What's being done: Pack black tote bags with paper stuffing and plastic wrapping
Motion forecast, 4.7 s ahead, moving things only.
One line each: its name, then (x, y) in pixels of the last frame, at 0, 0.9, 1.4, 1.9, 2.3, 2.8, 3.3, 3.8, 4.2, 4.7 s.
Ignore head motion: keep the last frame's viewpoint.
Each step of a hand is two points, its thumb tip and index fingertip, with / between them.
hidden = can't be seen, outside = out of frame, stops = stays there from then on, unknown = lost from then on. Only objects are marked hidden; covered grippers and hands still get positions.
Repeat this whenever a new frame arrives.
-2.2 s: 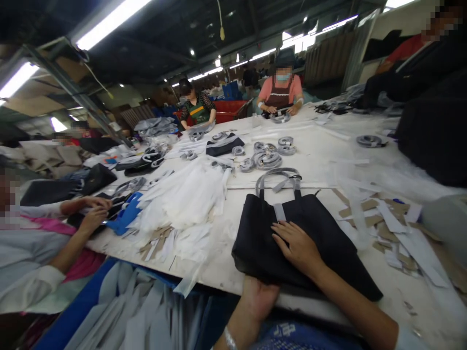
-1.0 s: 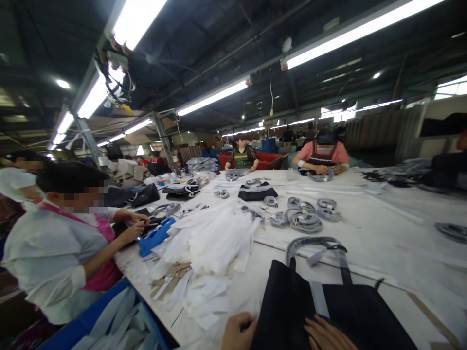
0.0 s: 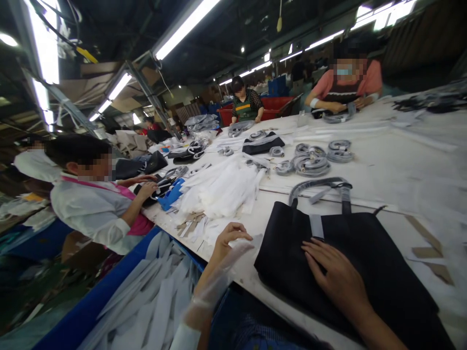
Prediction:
translucent plastic wrapping strip: (223, 272) (240, 275) (306, 220) (327, 260) (331, 265) (321, 262) (318, 261) (317, 261) (316, 260) (322, 262)
translucent plastic wrapping strip: (456, 257) (456, 257) (456, 257) (456, 257) (456, 257) outside outside outside outside outside
left hand: (252, 246)/(251, 239) (251, 232)/(245, 215) (303, 236)/(307, 232) (327, 269)/(341, 250) (355, 288)/(364, 264) (355, 287)/(360, 262) (356, 287)/(359, 262) (354, 285)/(359, 262) (353, 285)/(358, 262) (346, 280)/(355, 261)

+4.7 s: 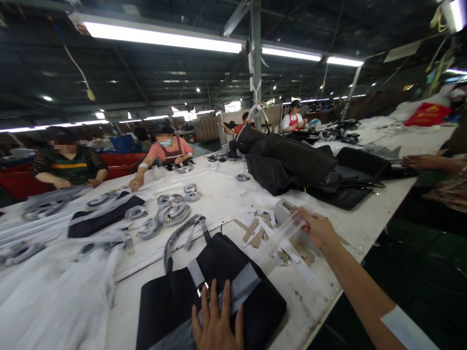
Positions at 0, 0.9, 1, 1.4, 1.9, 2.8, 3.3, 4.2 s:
translucent plastic wrapping strip: (208, 316) (201, 323) (201, 325) (188, 340) (191, 330) (200, 316) (189, 320) (189, 320)
translucent plastic wrapping strip: (281, 236) (298, 236) (299, 235) (223, 310) (263, 244) (243, 309) (234, 310) (220, 300)
left hand: (231, 306)/(227, 281) (237, 306)/(229, 281) (237, 307)/(229, 281) (241, 308)/(229, 281) (240, 308)/(237, 281) (256, 295)/(246, 269) (239, 293)/(224, 262) (187, 327)/(184, 302)
right hand: (296, 207)/(295, 209) (276, 242)/(272, 241) (274, 244)/(269, 243) (244, 295)/(231, 273) (259, 260)/(251, 251) (251, 298)/(240, 275) (247, 300)/(238, 273) (228, 333)/(218, 302)

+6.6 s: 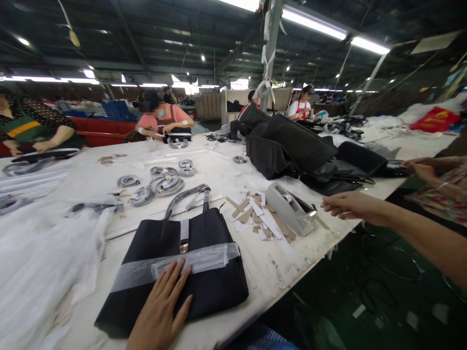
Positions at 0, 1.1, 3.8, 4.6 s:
black tote bag: (182, 267) (183, 269) (174, 263) (170, 286)
translucent plastic wrapping strip: (197, 260) (200, 261) (205, 253) (193, 270)
left hand: (190, 297)/(191, 267) (196, 284)/(192, 263) (204, 275)/(199, 258) (194, 291)/(187, 268)

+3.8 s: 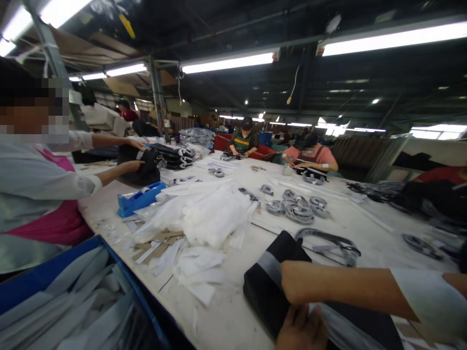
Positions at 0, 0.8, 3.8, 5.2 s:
black tote bag: (306, 297) (323, 323) (318, 303) outside
translucent plastic wrapping strip: (343, 329) (345, 338) (342, 337) outside
left hand: outside/(329, 324) outside/(326, 321) outside/(325, 322) (324, 245)/(327, 240)
right hand: (296, 293)/(305, 299) (277, 274)/(283, 280) (276, 291)/(265, 254) (368, 268)/(362, 262)

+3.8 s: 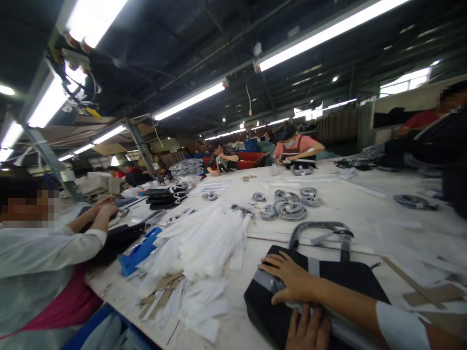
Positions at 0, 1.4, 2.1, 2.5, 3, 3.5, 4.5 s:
black tote bag: (317, 299) outside (341, 336) (340, 345) outside (340, 345) (342, 340)
translucent plastic wrapping strip: (343, 329) outside stops
left hand: outside/(330, 318) (307, 239)/(310, 232) (308, 216)/(307, 216) (334, 278)/(336, 275) (378, 327)/(378, 311) (293, 240)/(289, 235) (295, 236)/(294, 235)
right hand: (274, 302)/(260, 266) (353, 247)/(349, 242) (335, 265)/(338, 272) (344, 262)/(344, 271) (344, 267)/(334, 266) (323, 238)/(322, 230) (330, 246)/(326, 245)

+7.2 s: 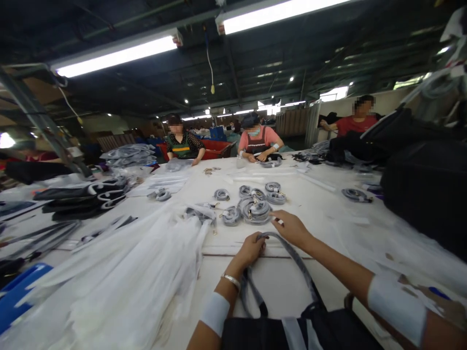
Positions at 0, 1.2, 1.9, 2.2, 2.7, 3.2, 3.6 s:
black tote bag: (296, 332) outside stops
coiled plastic-wrapped strap: (255, 210) (290, 252) (313, 281) (319, 284) (328, 288) (317, 286) (314, 288)
left hand: (263, 240)/(268, 239) (290, 252)/(281, 251) (311, 263)/(306, 270) (313, 272)/(309, 272) (323, 281)/(325, 279) (315, 308)/(305, 277) (302, 310)/(287, 275)
right hand: (273, 220)/(268, 214) (292, 271)/(277, 260) (312, 292)/(292, 289) (329, 306)/(301, 295) (336, 299)/(307, 286) (320, 293)/(295, 289) (322, 312)/(294, 293)

